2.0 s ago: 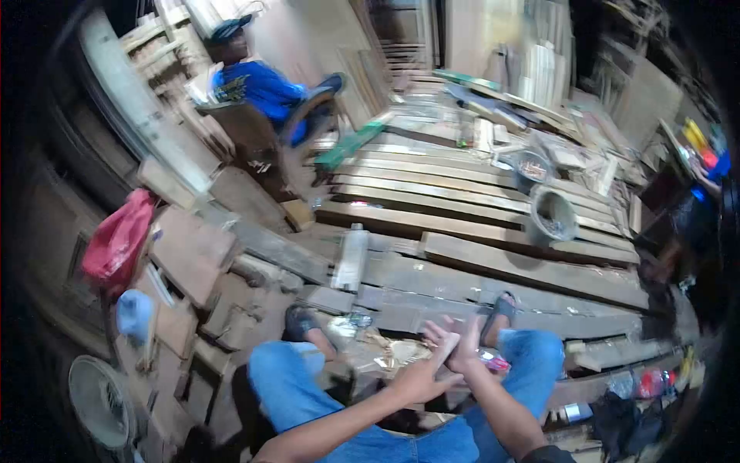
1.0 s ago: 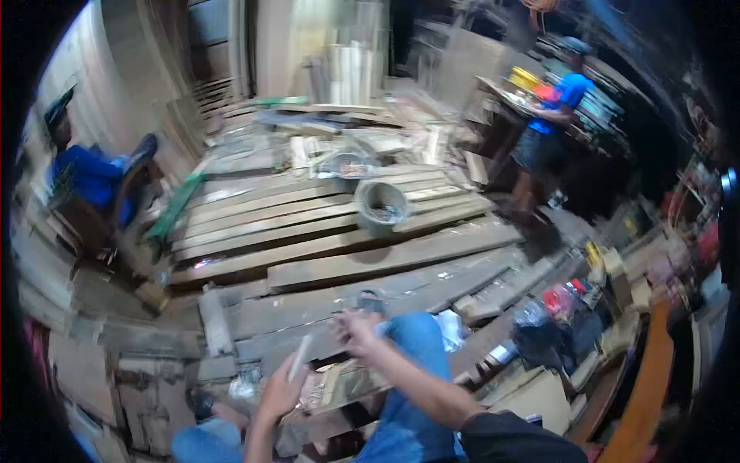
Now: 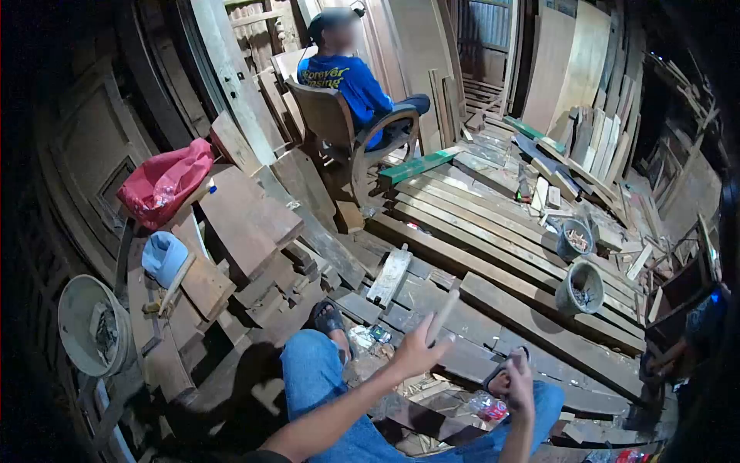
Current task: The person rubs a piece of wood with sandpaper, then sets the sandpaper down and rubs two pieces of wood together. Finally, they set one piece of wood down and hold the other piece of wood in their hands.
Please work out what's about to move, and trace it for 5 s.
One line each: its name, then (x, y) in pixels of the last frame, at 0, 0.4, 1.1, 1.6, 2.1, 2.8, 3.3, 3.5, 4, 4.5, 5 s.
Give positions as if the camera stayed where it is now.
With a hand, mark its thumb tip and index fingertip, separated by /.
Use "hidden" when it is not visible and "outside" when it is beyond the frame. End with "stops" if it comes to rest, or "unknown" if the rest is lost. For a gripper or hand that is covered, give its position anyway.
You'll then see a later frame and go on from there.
small pale wood piece: (442, 317) (474, 362) (475, 383) (458, 382) (451, 387) (455, 395) (450, 386) (457, 393) stops
reddish-brown sandpaper: (517, 359) (493, 370) (492, 370) (480, 369) (471, 371) (474, 373) (465, 377) (472, 379) (463, 389) (466, 372) (465, 374)
left hand: (450, 338)/(431, 308) (484, 398)/(480, 344) (480, 411)/(478, 371) (457, 397)/(463, 372) (441, 405)/(458, 376) (455, 409)/(465, 380) (453, 400)/(459, 374) (466, 407)/(467, 378) (473, 413)/(464, 377) (475, 416)/(473, 374) (474, 417)/(468, 378)
right hand: (509, 361)/(510, 352) (514, 359)/(486, 360) (514, 366)/(485, 359) (505, 364)/(474, 354) (493, 365)/(466, 354) (493, 368)/(468, 359) (488, 374)/(462, 364) (497, 374)/(467, 366) (495, 373)/(452, 368) (501, 372)/(464, 364) (492, 371)/(454, 364)

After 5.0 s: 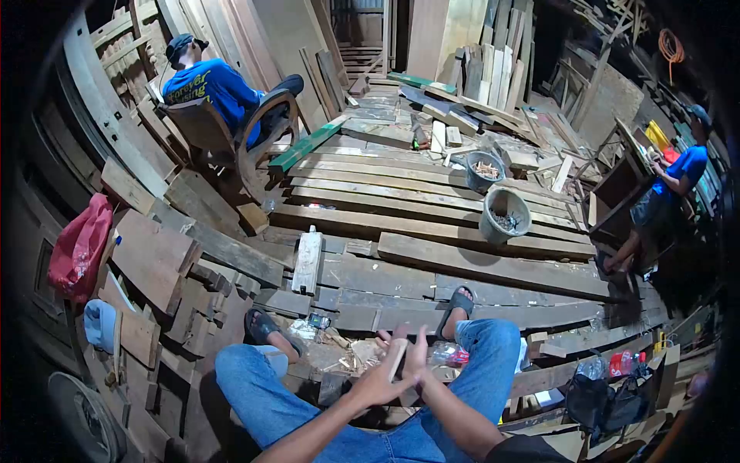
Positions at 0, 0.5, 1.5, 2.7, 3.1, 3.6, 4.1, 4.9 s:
small pale wood piece: (394, 360) (396, 354) (391, 358) (397, 343) (397, 345) (406, 346) stops
reddish-brown sandpaper: (401, 336) (413, 322) (401, 347) (407, 326) (407, 320) (421, 321) (433, 321) (427, 326)
left hand: (419, 379)/(400, 341) (414, 368)/(388, 339) (392, 362)/(391, 342) (398, 353)/(394, 330) (399, 352)/(394, 327) (404, 378)/(409, 340) (403, 384)/(406, 351) (408, 375)/(410, 349)
right hand: (426, 325)/(388, 329) (413, 318)/(402, 322) (409, 333)/(393, 336) (416, 324)/(392, 326) (421, 319)/(396, 320) (429, 319)/(413, 320) (433, 317)/(422, 323) (439, 324)/(412, 327)

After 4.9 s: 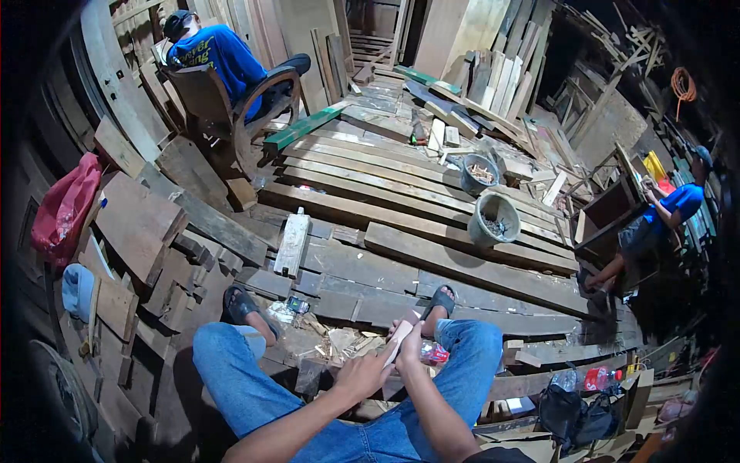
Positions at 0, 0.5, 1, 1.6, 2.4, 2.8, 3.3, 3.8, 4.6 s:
small pale wood piece: (395, 343) (381, 347) stops
reddish-brown sandpaper: (410, 321) (398, 322) (386, 324) (385, 323) (384, 324) (383, 325) (374, 332) (380, 326) hidden
left hand: (390, 369)/(394, 342) (382, 372)/(375, 345) (384, 372)/(377, 345) (384, 370)/(370, 347) (385, 373)/(373, 351) (385, 371)/(373, 336) (384, 372)/(377, 340) stops
right hand: (423, 320)/(396, 320) (399, 320)/(381, 326) (395, 318)/(378, 328) (390, 318)/(371, 326) (398, 318)/(378, 323) (395, 316)/(373, 322) (395, 315)/(375, 313) (399, 312)/(378, 319) (397, 315)/(385, 328)

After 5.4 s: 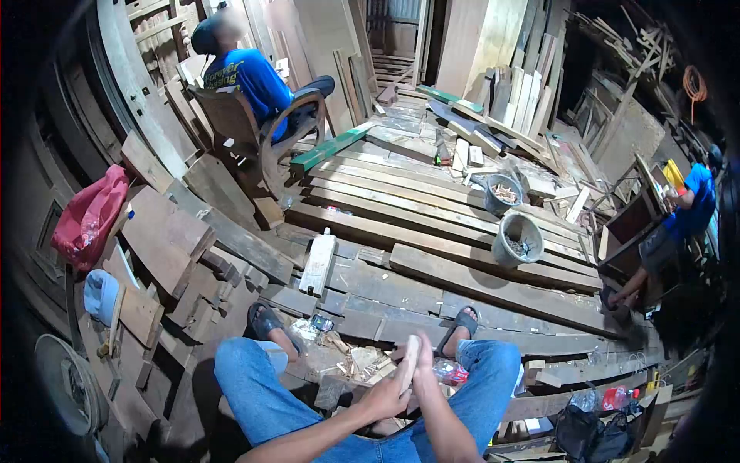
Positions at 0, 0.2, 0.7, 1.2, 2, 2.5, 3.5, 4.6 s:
small pale wood piece: (408, 363) (428, 368) (409, 350) (412, 356) (412, 363) (411, 356) (408, 359) (404, 362)
reddish-brown sandpaper: (400, 352) (417, 345) (424, 346) (424, 348) (415, 342) (403, 340) (412, 338) (403, 341)
left hand: (409, 394)/(406, 361) (420, 401)/(422, 369) (404, 381)/(397, 342) (407, 387)/(403, 349) (406, 392)/(407, 358) (409, 386)/(405, 352) (408, 388)/(409, 354) (408, 388)/(399, 357)
right hand: (419, 331)/(408, 340) (430, 330)/(424, 331) (430, 328)/(411, 327) (430, 329)/(416, 330) (437, 327)/(418, 330) (437, 324)/(408, 322) (437, 321)/(407, 326) (423, 326)/(403, 331)

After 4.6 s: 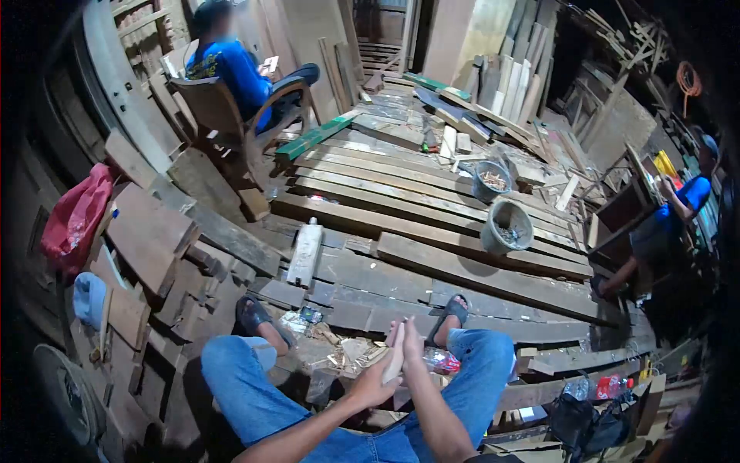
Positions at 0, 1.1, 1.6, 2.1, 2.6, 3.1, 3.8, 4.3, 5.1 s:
reddish-brown sandpaper: (393, 332) (392, 332) (394, 329) (395, 335) (420, 332) (414, 333) (413, 328) (426, 326) (416, 324)
left hand: (400, 381)/(389, 350) (399, 378)/(392, 347) (400, 379)/(392, 348) (398, 380)/(392, 349) (396, 379)/(394, 352) (396, 377)/(392, 360) (398, 378)/(394, 365) (397, 376)/(395, 353) (398, 374)/(395, 360)
right hand: (413, 316)/(393, 322) (403, 317)/(391, 321) (399, 320)/(393, 322) (404, 321)/(396, 324) (413, 320)/(408, 326) (407, 323)/(400, 330) (407, 321)/(404, 323) (419, 316)/(415, 319) (413, 313)/(413, 317)

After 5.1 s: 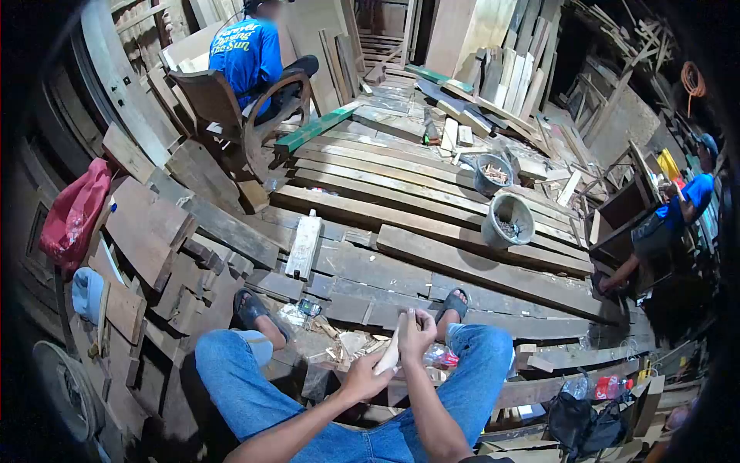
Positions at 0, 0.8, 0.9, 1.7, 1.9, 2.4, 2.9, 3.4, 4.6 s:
reddish-brown sandpaper: (414, 318) (420, 318) (405, 315) (388, 324) (382, 318) (386, 315) (395, 313) (386, 318) (389, 316)
right hand: (411, 308)/(411, 312) (413, 307)/(410, 311) (412, 307)/(408, 314) (414, 309)/(402, 321) (408, 307)/(396, 316) (404, 308)/(398, 314) (411, 308)/(405, 315) (408, 310)/(401, 322) (403, 310)/(399, 320)

